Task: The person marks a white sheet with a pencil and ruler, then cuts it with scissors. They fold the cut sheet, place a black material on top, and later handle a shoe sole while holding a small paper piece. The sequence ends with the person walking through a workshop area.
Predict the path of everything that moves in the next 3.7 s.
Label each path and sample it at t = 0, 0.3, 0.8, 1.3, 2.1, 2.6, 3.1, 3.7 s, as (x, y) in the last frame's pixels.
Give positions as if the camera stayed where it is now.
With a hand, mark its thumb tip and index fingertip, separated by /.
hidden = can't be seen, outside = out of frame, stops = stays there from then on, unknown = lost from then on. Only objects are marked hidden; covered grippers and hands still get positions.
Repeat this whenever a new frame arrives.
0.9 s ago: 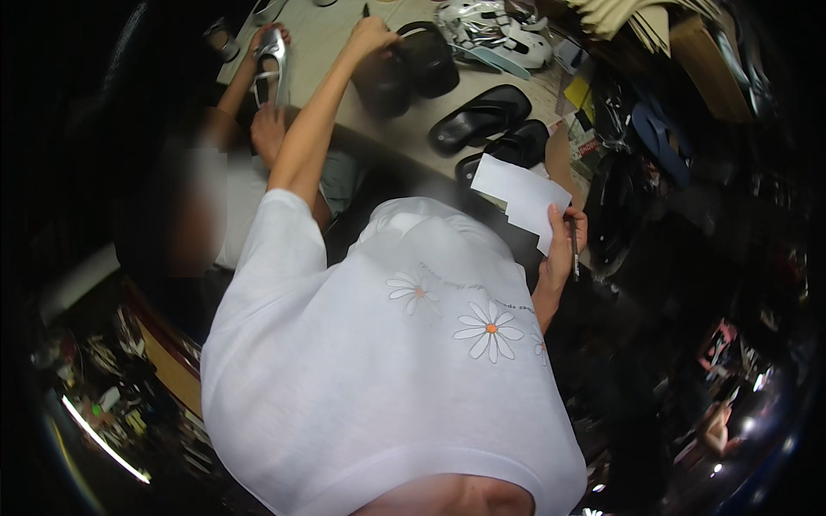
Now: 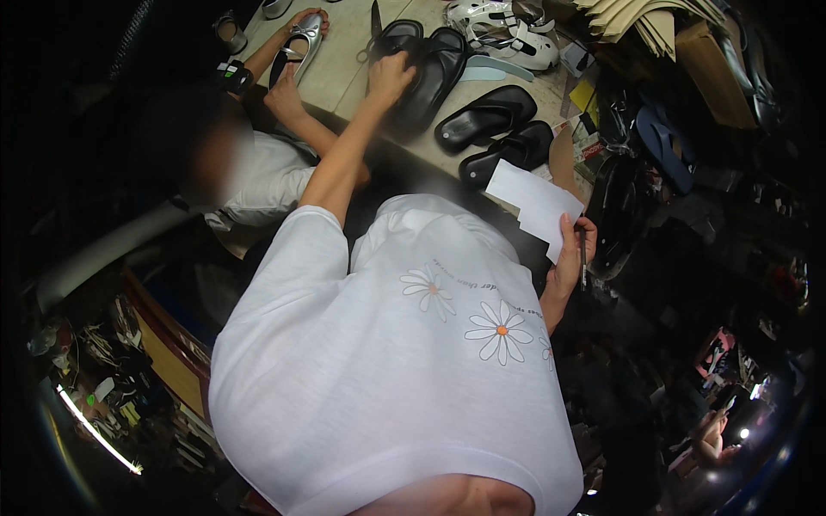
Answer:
pair of black platform sandals: (416, 77) (409, 87) (407, 89) (407, 92) (399, 92) (392, 84) (527, 67) (626, 186)
white cut paper sheet: (536, 204) (527, 208) (514, 206) (510, 209) (502, 208) (545, 234) (592, 268) hidden
pencil: (582, 255) (577, 262) (569, 258) (565, 260) (562, 261) hidden hidden hidden
left hand: (415, 69)/(403, 63) (415, 90)/(395, 69) (416, 100)/(395, 69) (409, 98)/(391, 71) (410, 95)/(388, 77) (382, 69)/(365, 63) (508, 79)/(509, 68) (595, 176)/(600, 162)
right hand: (564, 218)/(573, 221) (559, 221)/(568, 223) (549, 216)/(559, 219) (545, 219)/(555, 222) (538, 217)/(550, 218) (566, 251)/(570, 254) (600, 300)/(601, 305) (596, 338)/(594, 341)

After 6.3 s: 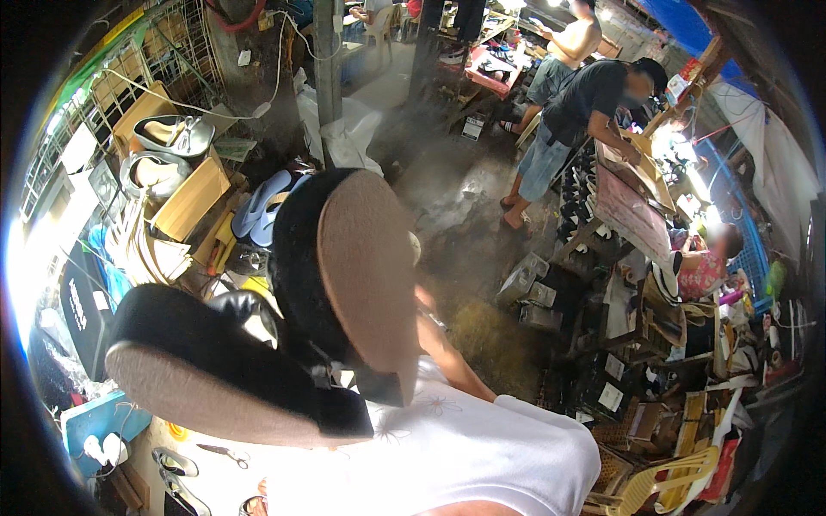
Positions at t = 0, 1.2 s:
pair of black platform sandals: (284, 322) (257, 427)
left hand: (291, 309)/(275, 290) (245, 425)/(241, 434)

